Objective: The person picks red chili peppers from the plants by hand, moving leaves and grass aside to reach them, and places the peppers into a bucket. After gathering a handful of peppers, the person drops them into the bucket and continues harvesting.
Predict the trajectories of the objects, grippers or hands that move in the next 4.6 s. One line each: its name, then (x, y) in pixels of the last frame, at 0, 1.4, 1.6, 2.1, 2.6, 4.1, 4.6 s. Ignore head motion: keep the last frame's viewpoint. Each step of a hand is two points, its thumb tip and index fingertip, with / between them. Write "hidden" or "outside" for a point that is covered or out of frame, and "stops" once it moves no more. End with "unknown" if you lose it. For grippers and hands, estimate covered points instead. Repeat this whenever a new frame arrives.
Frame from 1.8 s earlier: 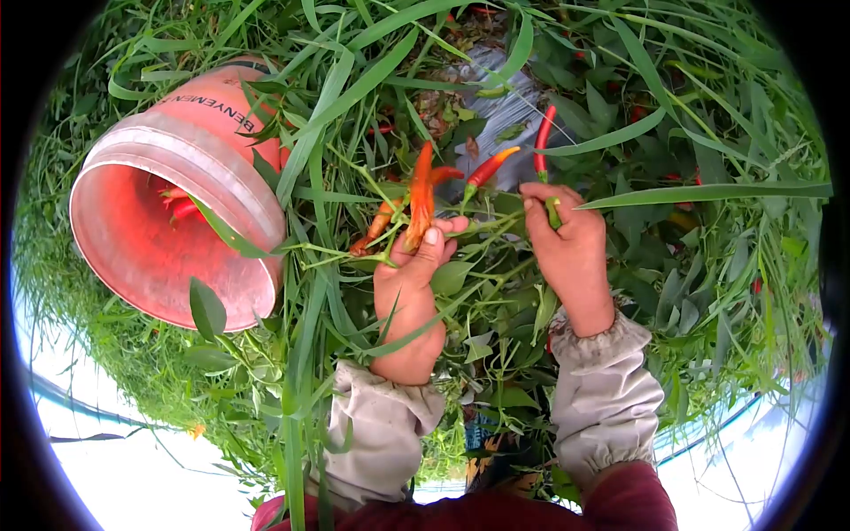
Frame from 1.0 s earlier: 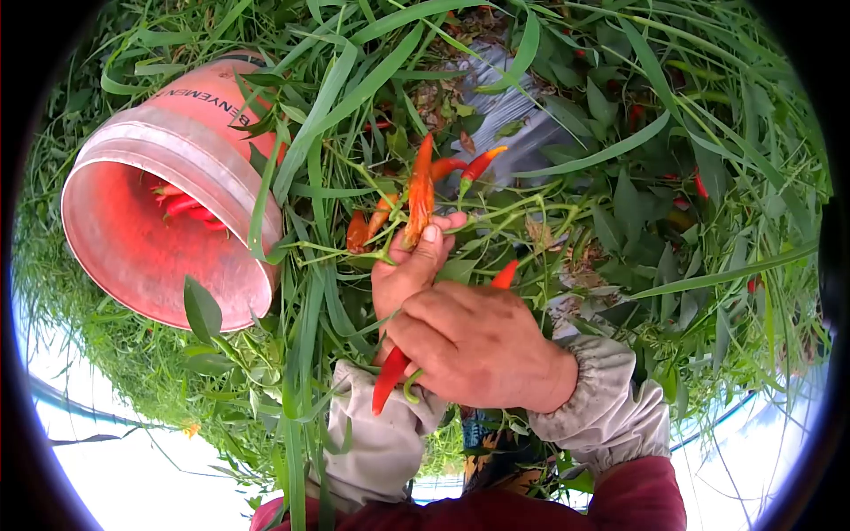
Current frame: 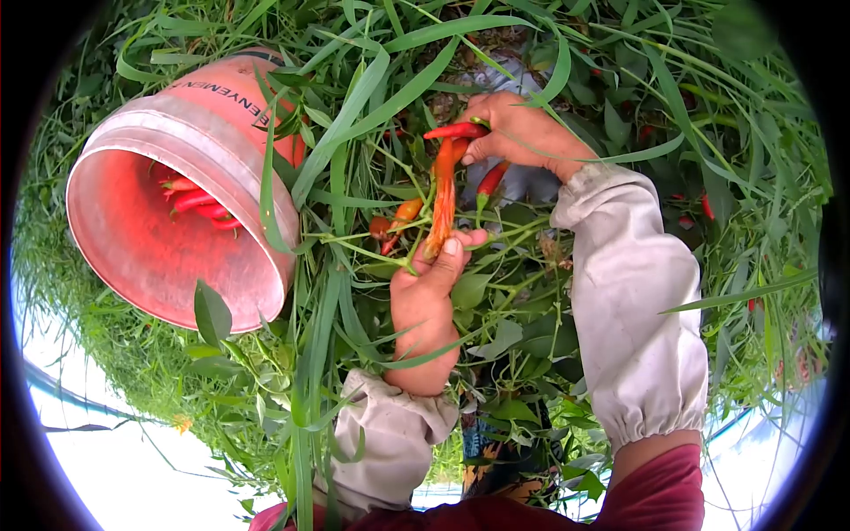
red chili pepper: (456, 131) (88, 304) hidden hidden hidden hidden hidden
chili plant branch: (458, 247) (472, 232) (476, 236) (491, 252) (472, 256) hidden hidden
bunch of red chili peppers: hidden hidden hidden hidden (645, 171) (455, 495) (572, 495)
left hand: (456, 240)/(468, 235) (433, 244)/(439, 235) (443, 249)/(455, 232) (474, 266)/(475, 242) (481, 297)/(449, 231) (484, 495)/(486, 480) (574, 498)/(573, 458)
right hand: (472, 166)/(463, 144) (146, 341)/(144, 310) (346, 211)/(354, 183) (643, 168)/(646, 157) (651, 209)/(658, 209) (712, 297)/(717, 289) (571, 515)/(588, 500)

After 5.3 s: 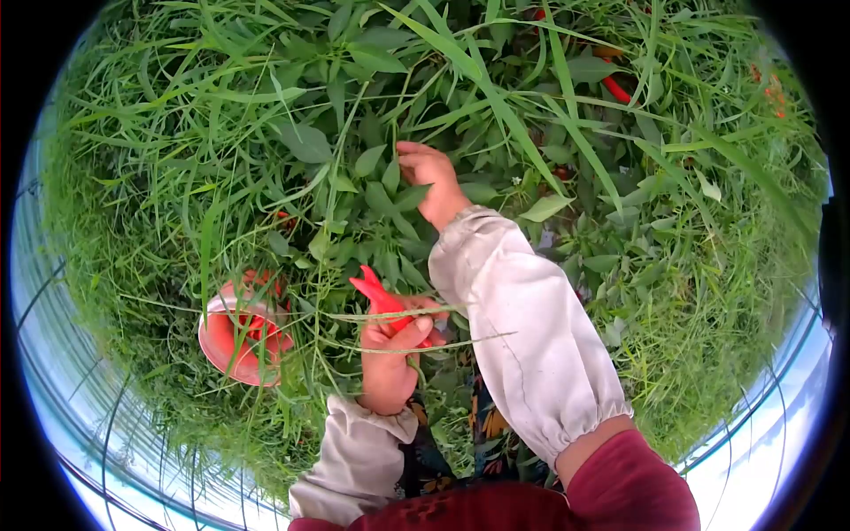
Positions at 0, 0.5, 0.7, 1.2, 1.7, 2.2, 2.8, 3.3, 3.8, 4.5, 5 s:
bunch of red chili peppers: (384, 303) (412, 131) (385, 166) (342, 145) (319, 150) (292, 128) (305, 143) (306, 206) (458, 276) (430, 258) (417, 253)
leafy plant with green chilies: (385, 166) (416, 177) (399, 188) (354, 193) (352, 183) (330, 180) (335, 190) (346, 182) stops
left hand: (424, 317)/(412, 307) (416, 165)/(414, 145) (365, 173)/(374, 158) (315, 157)/(330, 141) (346, 168)/(335, 155) (307, 135)/(292, 125) (318, 142)/(304, 130) (338, 209)/(330, 202) (468, 286)/(460, 274) (448, 266)/(444, 250) (435, 253)/(436, 250)
right hand: (398, 156)/(396, 139) (421, 140)/(411, 131) (498, 124)/(498, 119) (385, 247)/(387, 203) (368, 247)/(359, 232) (394, 159)/(378, 144) (470, 111)/(475, 102) (471, 99)/(473, 93) (474, 83)/(477, 86) (445, 234)/(446, 230) (425, 229)/(425, 234)

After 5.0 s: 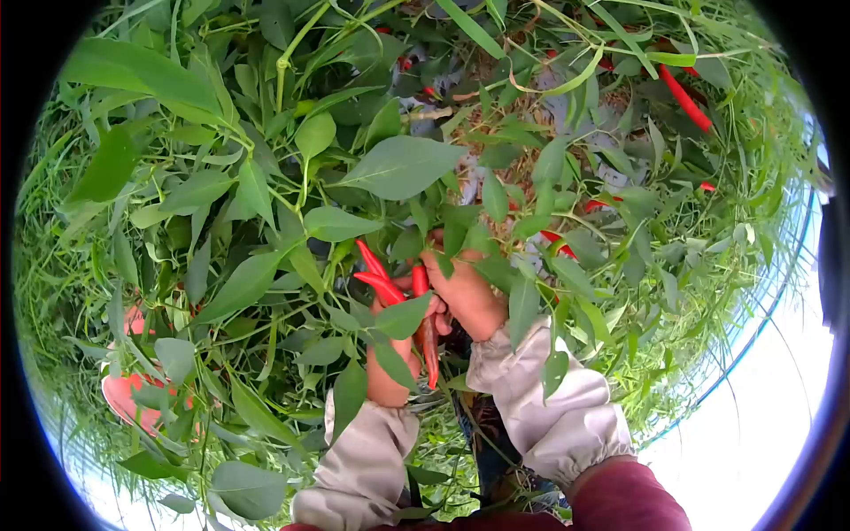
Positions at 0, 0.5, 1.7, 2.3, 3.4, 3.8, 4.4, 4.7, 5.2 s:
bunch of red chili peppers: (398, 292) (391, 278) (398, 291) (411, 291) (402, 272) (391, 281) (377, 305) (405, 310) (392, 342)
red chili pepper: hidden hidden hidden hidden hidden hidden (438, 159) (441, 302) (426, 352)
left hand: (433, 295)/(428, 285) (419, 292)/(416, 283) (439, 312)/(426, 293) (451, 318)/(434, 289) (433, 304)/(425, 271) (411, 297)/(414, 282) (402, 322)/(407, 292) (408, 328)/(423, 298) (403, 375)/(422, 310)
right hand: (415, 252)/(412, 259) (415, 256)/(417, 252) (361, 89)/(362, 91) (415, 98)/(417, 94) (421, 81)/(414, 63) (353, 42)/(357, 23) (428, 201)/(435, 176) (467, 385)/(463, 368) (582, 247)/(587, 230)

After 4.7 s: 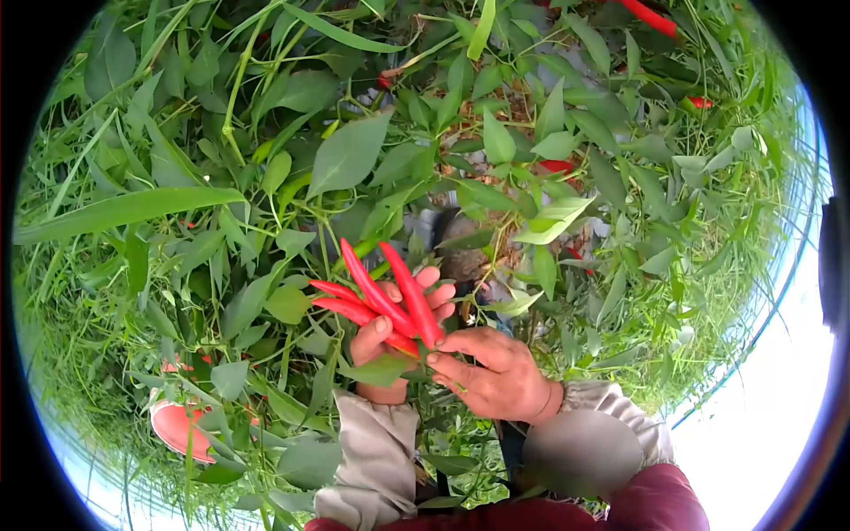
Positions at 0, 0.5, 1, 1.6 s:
bunch of red chili peppers: (379, 305) (371, 338) (387, 373) outside
red chili pepper: (410, 292) (405, 342) (420, 385) hidden
long red chili pepper: hidden hidden (575, 291) outside
left hand: (383, 322)/(396, 291) (386, 366)/(394, 303) (409, 406)/(417, 359) outside
right hand: (454, 369)/(438, 353) (571, 204)/(574, 184) (598, 230)/(589, 233) outside

